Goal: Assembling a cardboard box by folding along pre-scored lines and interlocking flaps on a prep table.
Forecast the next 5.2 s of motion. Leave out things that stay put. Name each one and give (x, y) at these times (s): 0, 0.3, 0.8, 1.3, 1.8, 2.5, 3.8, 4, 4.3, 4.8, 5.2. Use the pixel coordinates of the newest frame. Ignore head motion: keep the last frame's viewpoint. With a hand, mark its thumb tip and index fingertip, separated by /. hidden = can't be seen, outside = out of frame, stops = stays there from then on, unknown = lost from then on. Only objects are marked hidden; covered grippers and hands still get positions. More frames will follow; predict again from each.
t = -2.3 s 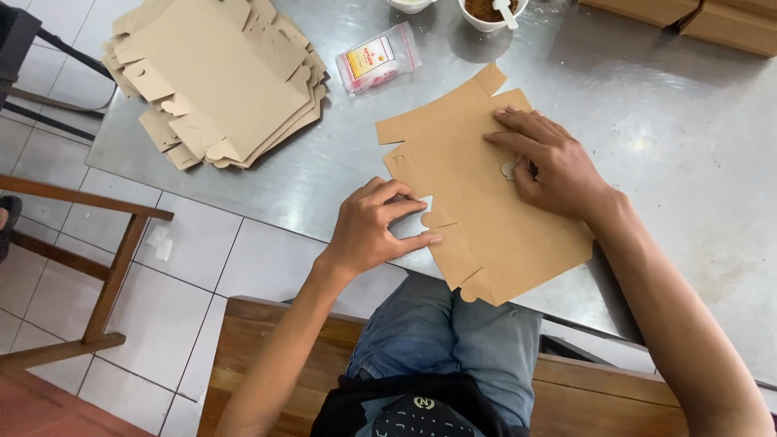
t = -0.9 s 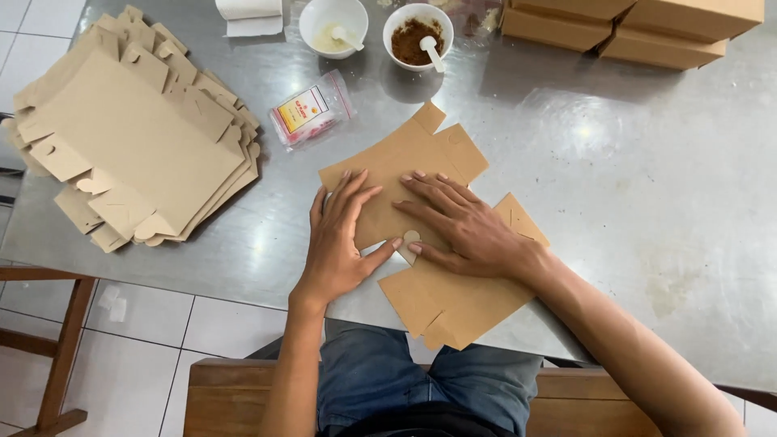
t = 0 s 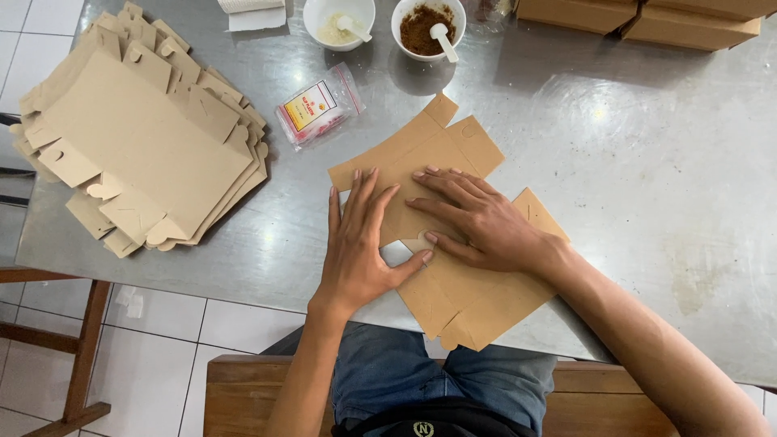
left hand: (433, 256)/(400, 188) (434, 256)/(400, 188) (414, 240)/(405, 192) (429, 253)/(402, 189) (415, 256)/(398, 184) (415, 256)/(393, 179) (427, 263)/(396, 181) (430, 265)/(398, 181) (415, 251)/(396, 183) (416, 256)/(398, 184) (427, 265)/(414, 204)

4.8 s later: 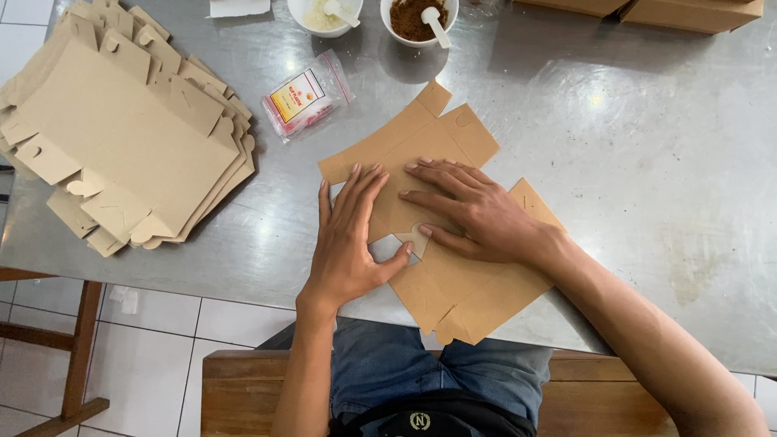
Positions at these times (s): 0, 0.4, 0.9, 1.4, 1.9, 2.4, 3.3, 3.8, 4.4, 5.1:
brown die-cut cardboard box blank: (437, 215) (438, 213) (457, 219) (392, 189) (418, 207) (416, 208) (433, 220) (435, 212) stops
left hand: (410, 250)/(390, 176) (421, 259)/(407, 197) (415, 257)/(417, 255) (316, 206)/(292, 191) (375, 213)/(365, 199) (401, 239)/(379, 194) (476, 157)/(461, 125) (464, 168)/(468, 122) (465, 167)/(469, 121) (469, 162)/(463, 126)
right hand: (421, 230)/(403, 198) (427, 226)/(407, 203) (527, 183)/(500, 176) (483, 188)/(485, 185) (471, 194)/(464, 184) (500, 153)/(494, 139) (493, 167)/(481, 160) (473, 188)/(483, 80) (477, 154)/(486, 80) (474, 186)/(488, 79)

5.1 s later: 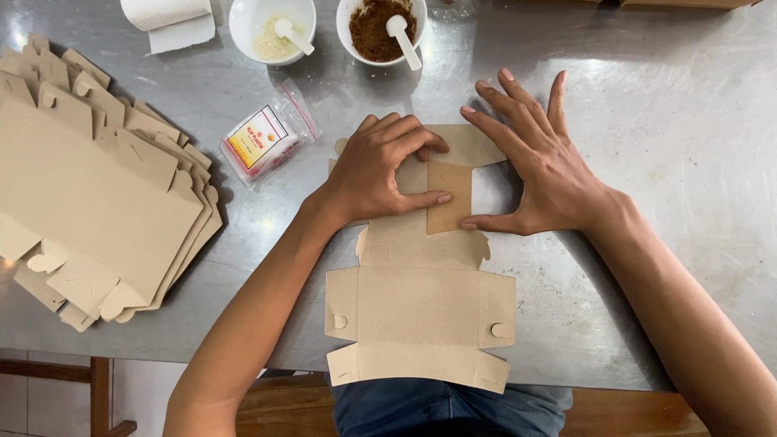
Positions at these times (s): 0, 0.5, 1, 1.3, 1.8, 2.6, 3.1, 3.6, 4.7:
right hand: (460, 227)/(464, 109) (462, 192)/(477, 100) (461, 196)/(476, 105) (461, 218)/(468, 109) (461, 203)/(473, 105) (462, 206)/(475, 104) (462, 233)/(468, 107) (462, 185)/(483, 95) (463, 235)/(463, 114)

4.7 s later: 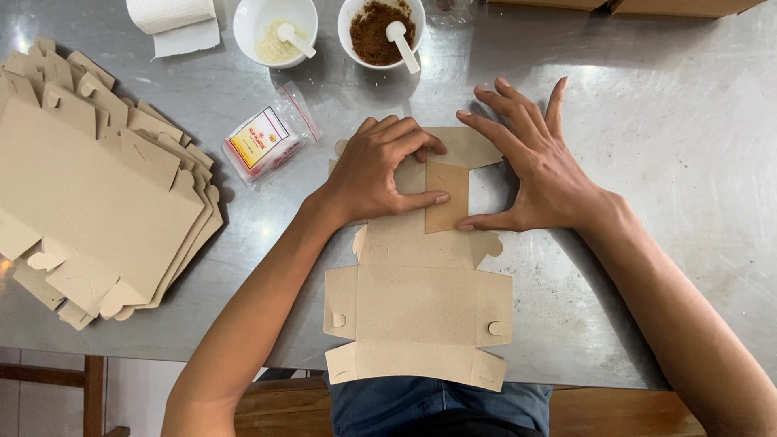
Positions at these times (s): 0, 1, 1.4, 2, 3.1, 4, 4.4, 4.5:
left hand: (449, 198)/(441, 158) (451, 198)/(441, 157) (451, 198)/(441, 157) (362, 182)/(351, 152) (346, 167)/(359, 152) (363, 182)/(358, 144) (362, 219)/(361, 146) (360, 226)/(362, 145)
right hand: (460, 233)/(460, 114) (461, 198)/(470, 105) (462, 225)/(460, 115) (461, 226)/(455, 121) (418, 175)/(402, 172) (406, 182)/(401, 176) stops

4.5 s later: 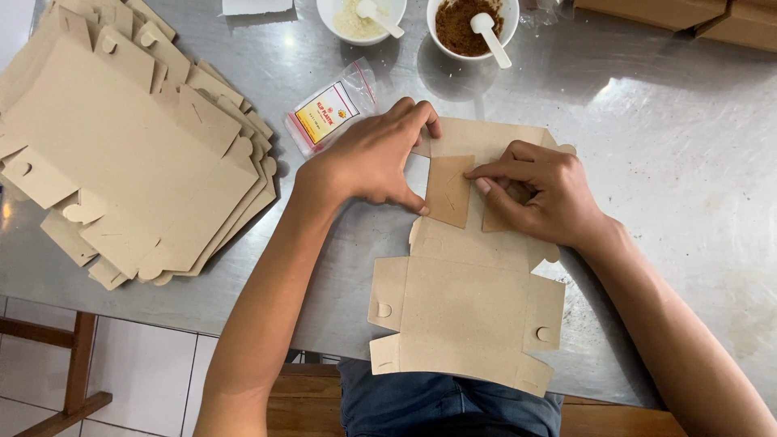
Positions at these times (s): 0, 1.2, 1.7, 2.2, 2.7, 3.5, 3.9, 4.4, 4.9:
left hand: (420, 220)/(434, 138) (426, 217)/(435, 141) (432, 164)/(428, 133) (420, 203)/(431, 131) (431, 156)/(425, 116) (431, 211)/(429, 126) (427, 215)/(429, 124) (433, 158)/(428, 122) (429, 194)/(433, 124)
right hand: (481, 182)/(473, 174) (482, 182)/(474, 175) (481, 182)/(473, 174) (483, 180)/(475, 174) (480, 180)/(470, 175) (482, 180)/(472, 176) (482, 179)/(472, 176) (483, 180)/(471, 176) (523, 145)/(520, 157)

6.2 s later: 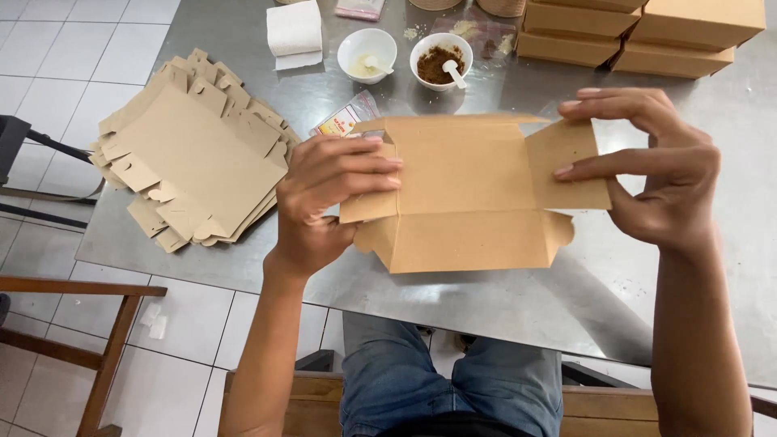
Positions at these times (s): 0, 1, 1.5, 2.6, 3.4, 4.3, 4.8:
left hand: (377, 189)/(396, 188) (474, 222)/(477, 144) (479, 222)/(484, 143) (482, 213)/(485, 143) stops
right hand: (613, 167)/(564, 172) (478, 224)/(474, 163) (501, 210)/(496, 159) (487, 244)/(488, 148) (493, 203)/(496, 145) (489, 227)/(496, 139) (496, 199)/(498, 141)

